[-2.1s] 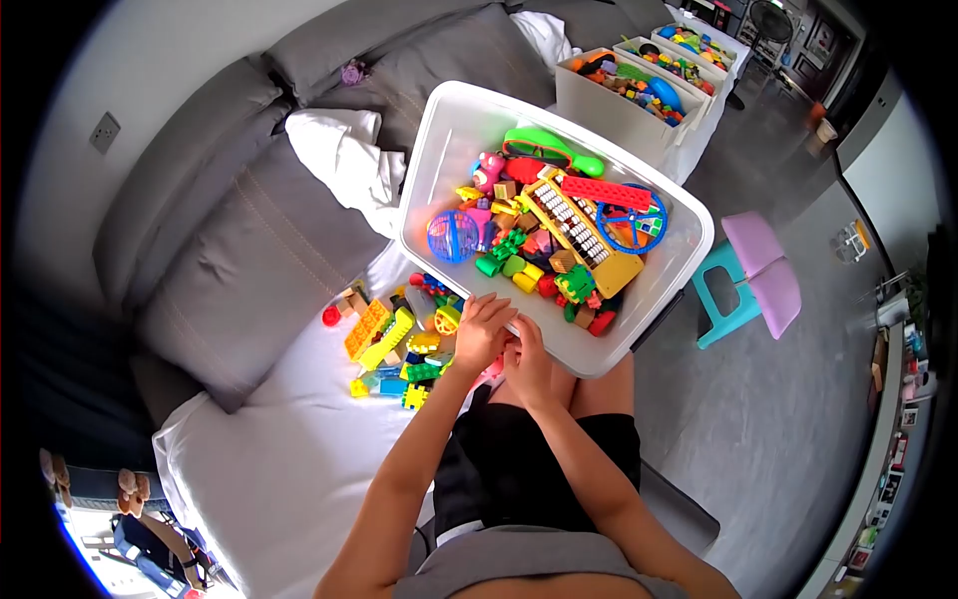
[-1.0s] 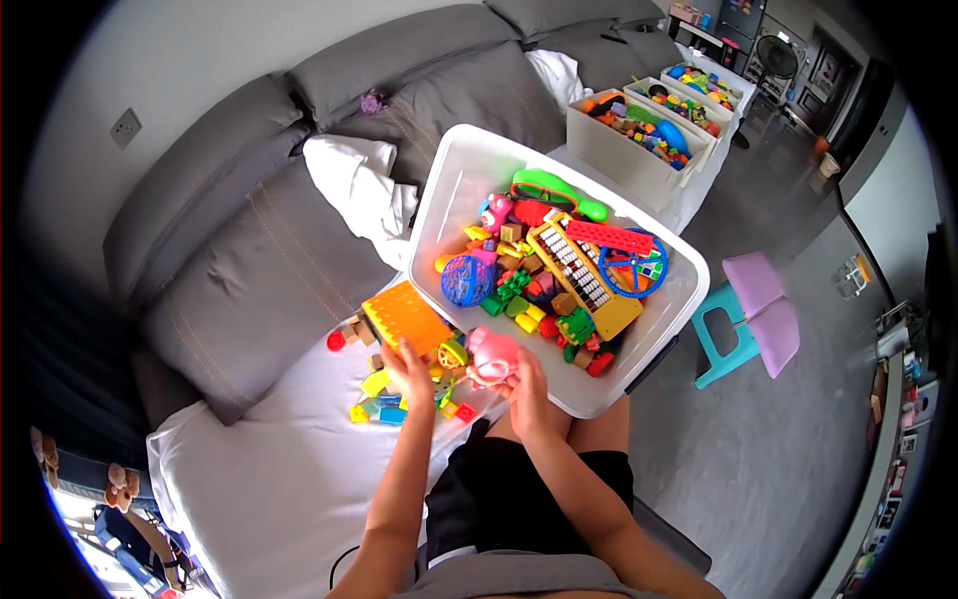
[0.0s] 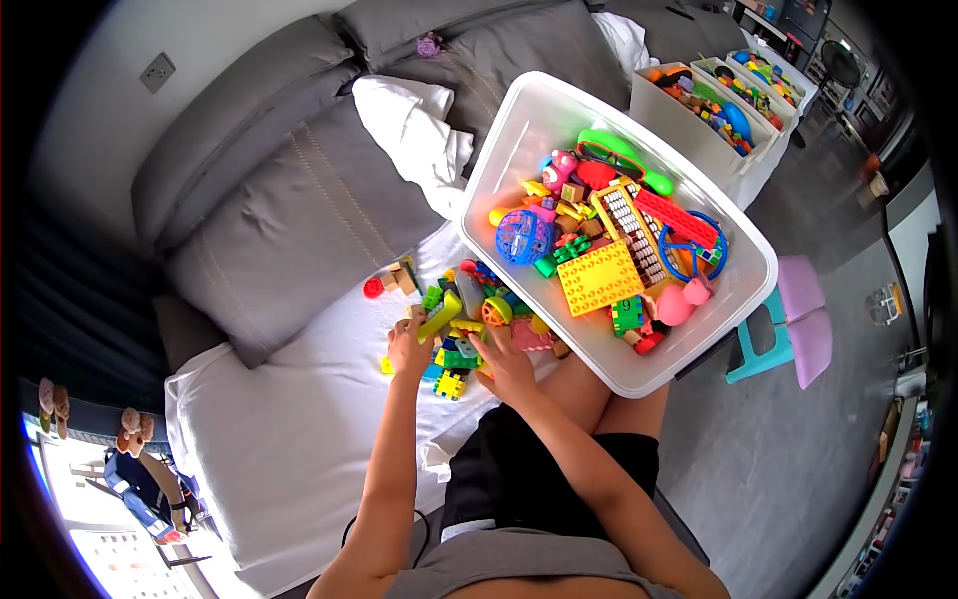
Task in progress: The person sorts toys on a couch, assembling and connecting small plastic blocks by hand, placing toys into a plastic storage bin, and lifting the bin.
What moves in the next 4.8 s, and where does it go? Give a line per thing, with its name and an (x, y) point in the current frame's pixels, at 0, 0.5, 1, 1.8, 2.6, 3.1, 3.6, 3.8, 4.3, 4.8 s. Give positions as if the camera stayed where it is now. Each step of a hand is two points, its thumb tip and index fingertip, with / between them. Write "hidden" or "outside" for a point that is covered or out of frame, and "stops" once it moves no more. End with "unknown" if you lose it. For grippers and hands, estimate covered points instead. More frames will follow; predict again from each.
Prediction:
long lime-yellow plastic piece: (440, 317) (407, 312) (578, 195) stops
small green toy racket: hidden (489, 350) (539, 297) (621, 207) (621, 207) (621, 207) (621, 207) (621, 207) hidden hidden
yellow and blue puzzle cube: (451, 385) (451, 385) (451, 385) (451, 385) (451, 385) (451, 385) (443, 323) (557, 202) (615, 211) (615, 211)
dark green brick: (460, 359) (460, 359) (460, 358) (461, 356) (547, 197) (515, 200) stops
small red block: (501, 377) (496, 378) (506, 377) (507, 366) (564, 226) (555, 217) stops
left hand: (430, 340)/(422, 317) (403, 330)/(403, 327) (515, 260)/(506, 245) (465, 366)/(460, 341) (501, 254)/(483, 235) (464, 400)/(455, 373) (439, 323)/(433, 323) (539, 261)/(516, 232) (438, 356)/(436, 348) (482, 360)/(478, 338)
right hand: (481, 371)/(476, 343) (480, 366)/(483, 361) (574, 307)/(590, 279) (497, 371)/(503, 356) (557, 300)/(581, 269) (484, 390)/(478, 362) (509, 340)/(517, 321) (580, 294)/(628, 271) (504, 359)/(507, 331) (495, 360)/(497, 346)

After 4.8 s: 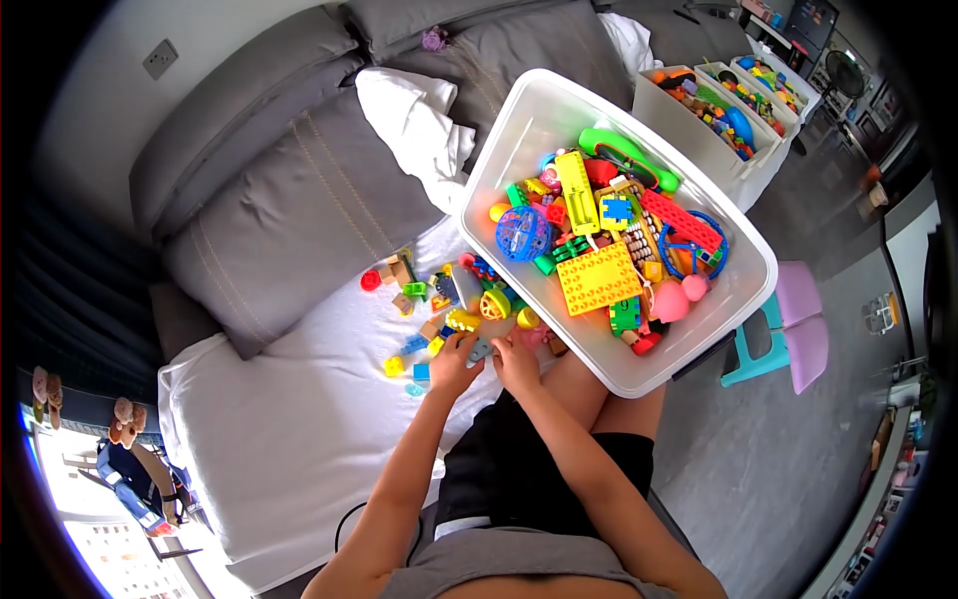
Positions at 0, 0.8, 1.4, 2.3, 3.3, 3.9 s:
grey-blue four-stud block: (479, 349) (653, 257) (653, 257) (653, 257) hidden hidden
pink frilly square piece: hidden hidden (499, 338) (588, 259) (650, 257) (650, 257)
small yellow knob toy: (394, 365) (394, 365) (394, 365) (394, 365) (428, 362) (542, 240)
yellow egg-shaped toy: hidden hidden (461, 339) (461, 339) (463, 317) (600, 264)
left hand: (479, 356)/(475, 334) (526, 299)/(536, 298) (473, 381)/(461, 358) (536, 239)/(537, 224) (436, 375)/(434, 354) (551, 252)/(529, 224)
right hand: (492, 356)/(494, 342) (542, 331)/(544, 313) (489, 375)/(484, 361) (575, 288)/(628, 263) (467, 351)/(458, 331) (578, 295)/(622, 269)

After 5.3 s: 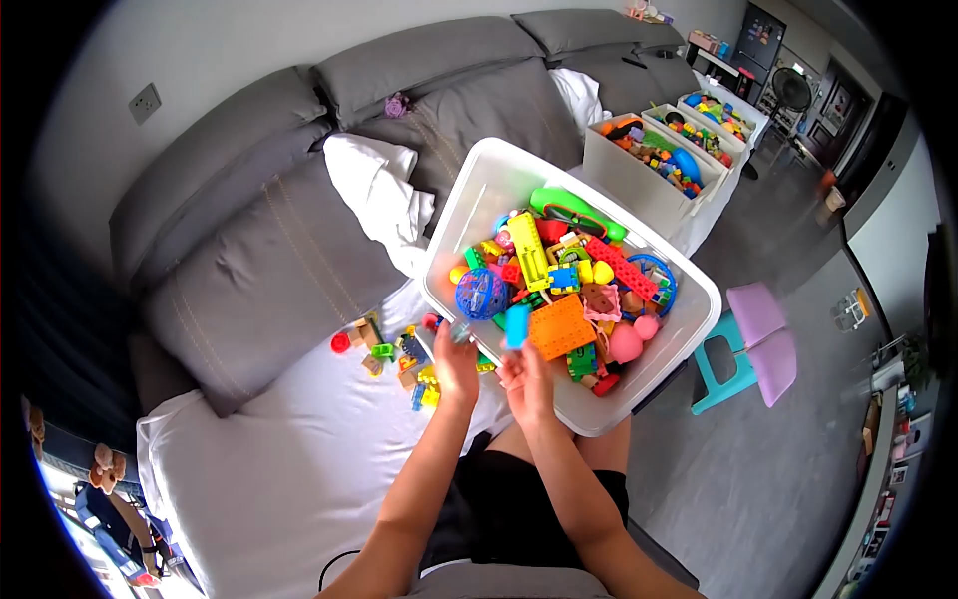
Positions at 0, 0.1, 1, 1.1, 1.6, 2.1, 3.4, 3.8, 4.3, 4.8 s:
light blue rectangular block: (516, 325) (579, 289) (617, 284) stops
left hand: (443, 327)/(450, 313) (478, 306)/(486, 293) (434, 425)/(425, 403) (428, 424)/(416, 402) (390, 413)/(367, 410) (465, 359)/(462, 348) (495, 329)/(480, 300) (436, 417)/(427, 403) (409, 406)/(409, 410) (477, 322)/(469, 301)
right hand: (530, 344)/(519, 340) (570, 328)/(557, 314) (449, 409)/(441, 390) (452, 408)/(449, 393) (454, 398)/(464, 385) (509, 357)/(514, 335) (538, 327)/(560, 310) (457, 386)/(454, 375) (443, 410)/(443, 393) (524, 330)/(560, 300)

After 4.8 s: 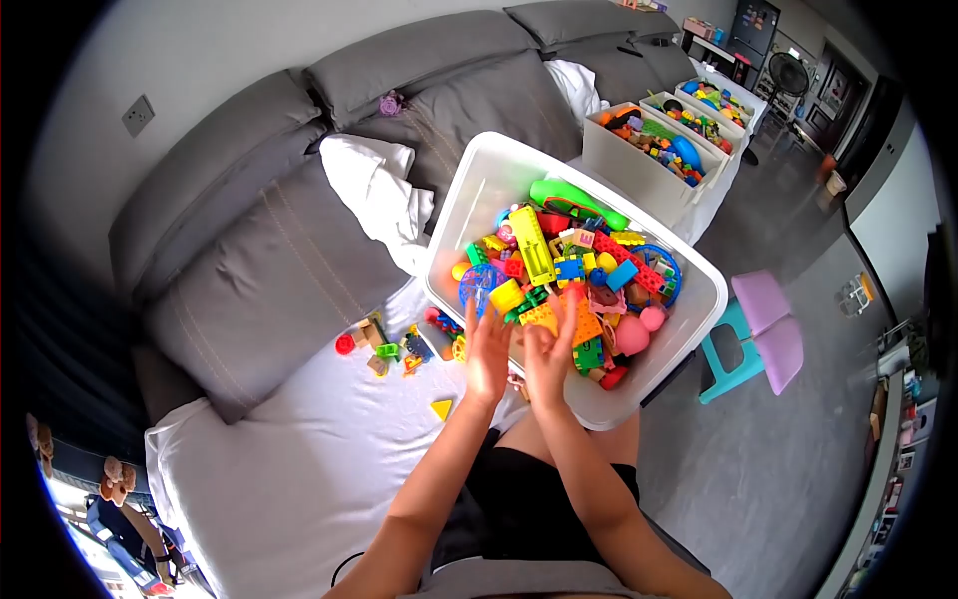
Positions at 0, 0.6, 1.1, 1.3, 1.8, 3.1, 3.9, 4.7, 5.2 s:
red round cap: (344, 344) (344, 344) (366, 350) (361, 366) (361, 366) (361, 366) (361, 366) (378, 383) hidden
white and grey disc toy: (434, 340) (434, 340) (434, 340) (434, 340) (434, 340) (431, 388) (491, 230) stops
left hand: (482, 319)/(472, 298) (357, 364)/(345, 357) (385, 356)/(377, 346) (391, 318)/(382, 305) (410, 359)/(407, 357) (411, 407)/(415, 402) (450, 309)/(442, 292) (388, 388)/(379, 370) (387, 370)/(389, 367)
right hand: (529, 325)/(565, 294) (454, 407)/(453, 387) (461, 399)/(461, 382) (465, 396)/(465, 382) (467, 393)/(468, 380) (433, 401)/(442, 380) (495, 323)/(517, 294) (449, 426)/(453, 407) (473, 390)/(475, 379)

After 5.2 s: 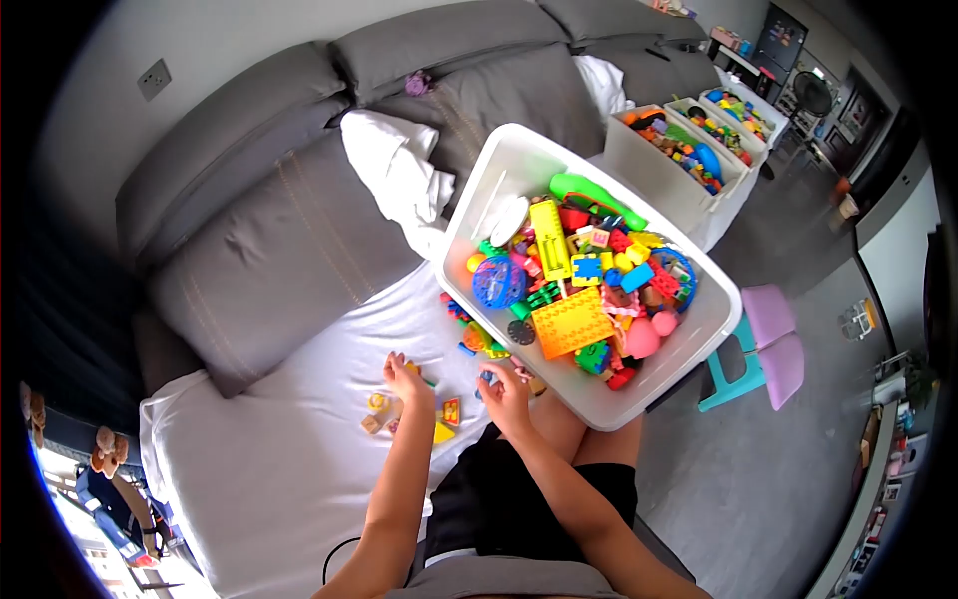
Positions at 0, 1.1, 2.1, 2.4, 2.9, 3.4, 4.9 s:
bright green small block: hidden hidden hidden (437, 431) (407, 390) (423, 386) (423, 386)
yellow triangle block: (443, 433) (443, 433) hidden hidden (454, 418) (546, 299) (596, 242)
yellow toy glasses: (379, 401) (379, 401) (379, 401) (379, 401) (379, 401) (379, 401) (497, 275)
left hand: (394, 353)/(395, 351) (428, 404)/(417, 388) (449, 379)/(450, 373) (423, 433)/(419, 413) (409, 394)/(415, 406) (504, 315)/(480, 282) (501, 290)/(502, 273)
right hand: (481, 381)/(484, 370) (456, 412)/(461, 404) (476, 399)/(474, 388) (445, 439)/(442, 418) (455, 428)/(460, 409) (533, 335)/(564, 310) (541, 325)/(547, 311)

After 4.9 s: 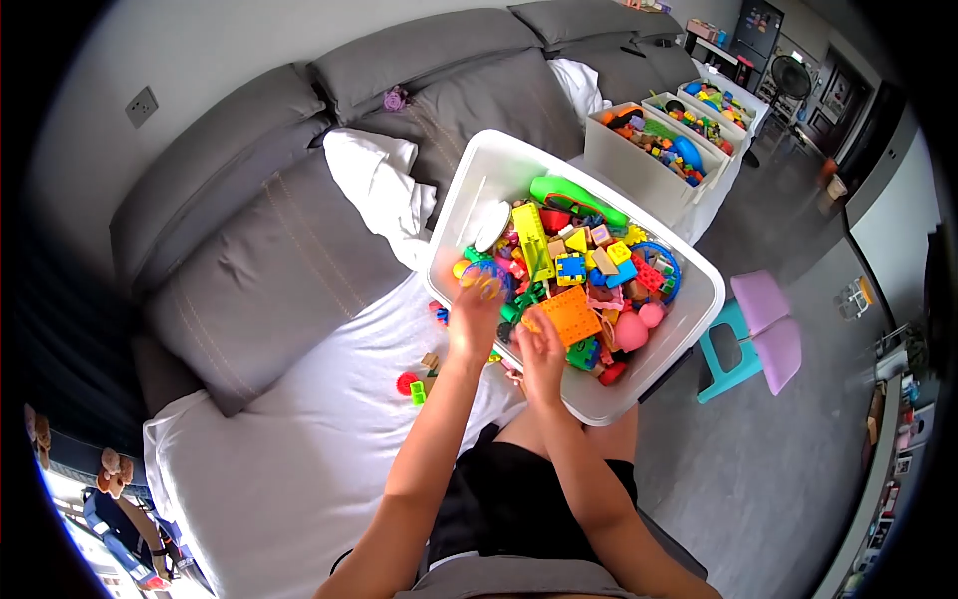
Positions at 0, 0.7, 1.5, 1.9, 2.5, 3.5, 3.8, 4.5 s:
red round cap: (407, 383) (407, 383) (407, 383) (407, 383) (407, 383) (407, 383) (407, 383) (430, 391)
bright green small block: (418, 392) (418, 392) (381, 394) hidden hidden (479, 322) (646, 279) (646, 279)
wooden rectangular block: (428, 394) (428, 394) (449, 416) (456, 414) (462, 412) (592, 321) (631, 290) (631, 290)
left hand: (484, 293)/(485, 278) (430, 448)/(423, 440) (371, 380)/(372, 381) (390, 380)/(389, 381) (421, 346)/(420, 346) (459, 305)/(467, 300) (533, 297)/(535, 280) (439, 402)/(426, 384)
right hand: (526, 325)/(531, 311) (439, 416)/(432, 393) (443, 423)/(443, 405) (445, 420)/(449, 403) (449, 416)/(455, 402) (528, 359)/(545, 337) (560, 357)/(584, 333) (459, 389)/(459, 375)

